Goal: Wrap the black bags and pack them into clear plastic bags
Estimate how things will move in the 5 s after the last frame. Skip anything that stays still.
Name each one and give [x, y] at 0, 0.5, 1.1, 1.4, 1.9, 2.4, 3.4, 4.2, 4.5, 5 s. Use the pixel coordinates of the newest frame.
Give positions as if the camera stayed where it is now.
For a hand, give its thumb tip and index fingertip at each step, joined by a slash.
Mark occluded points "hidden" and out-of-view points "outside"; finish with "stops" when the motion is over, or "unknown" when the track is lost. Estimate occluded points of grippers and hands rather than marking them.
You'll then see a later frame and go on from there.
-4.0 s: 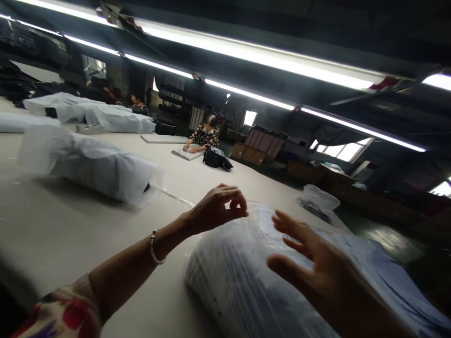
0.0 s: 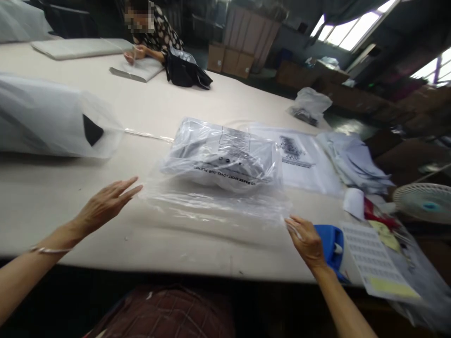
wrapped black bag in clear printed plastic bag: [222, 161] [231, 164] [232, 165] [235, 165] stops
left hand: [128, 197]/[143, 191] [209, 260]/[211, 261] [280, 255]/[285, 253] [282, 254]/[281, 256] [288, 254]/[289, 248] [291, 247]/[291, 247] [302, 253]/[296, 253] [297, 247]/[292, 255] [302, 254]/[299, 255] [295, 254]/[296, 255]
right hand: [290, 226]/[286, 222] [304, 262]/[300, 260] [287, 238]/[283, 241] [292, 241]/[283, 242] [295, 243]/[292, 245] [297, 247]/[291, 246] [301, 250]/[296, 245] [299, 256]/[301, 258] [295, 254]/[296, 253] [294, 255]/[299, 258]

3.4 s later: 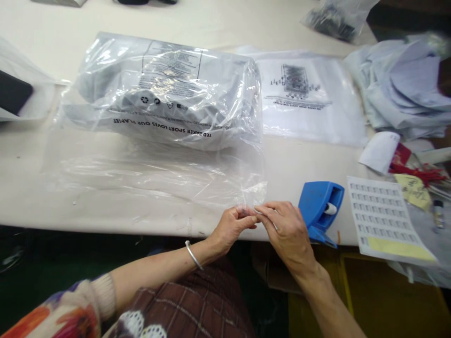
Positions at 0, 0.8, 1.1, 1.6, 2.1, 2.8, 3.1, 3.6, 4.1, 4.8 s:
left hand: [261, 219]/[258, 218] [256, 212]/[252, 219] [261, 220]/[262, 220] [256, 218]/[261, 219] [254, 218]/[260, 217] [254, 203]/[252, 206] [257, 207]/[253, 213] [252, 204]/[251, 206] [254, 209]/[256, 214] [250, 205]/[254, 209]
right hand: [261, 215]/[257, 209] [259, 222]/[260, 224] [257, 219]/[258, 218] [258, 219]/[262, 223] [256, 216]/[261, 221] [254, 237]/[256, 245] [259, 220]/[255, 212] [250, 225]/[251, 230] [258, 219]/[255, 222] [249, 221]/[247, 226]

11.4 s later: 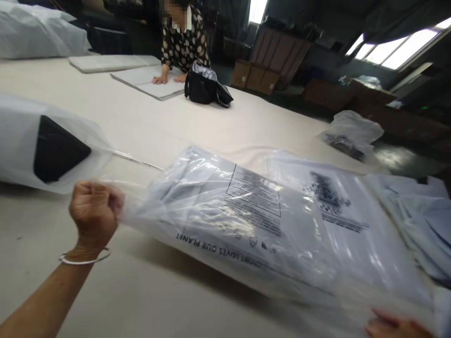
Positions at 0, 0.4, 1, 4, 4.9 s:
wrapped black bag in clear printed plastic bag: [236, 223] [236, 222] [237, 205] [199, 249] [199, 249]
left hand: [110, 188]/[122, 195] [167, 163]/[160, 165] [188, 172]/[185, 174] unknown

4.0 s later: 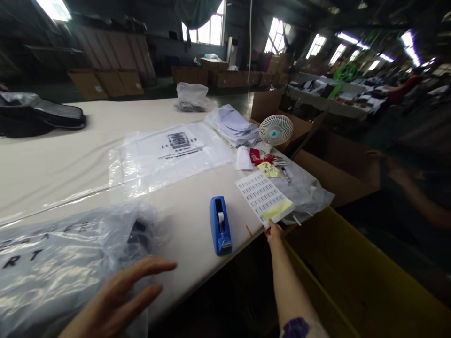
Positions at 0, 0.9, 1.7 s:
sheet of barcode stickers: [264, 197] [257, 203] [254, 202]
left hand: [180, 281]/[190, 265] [270, 225]/[268, 223] [261, 216]/[261, 216]

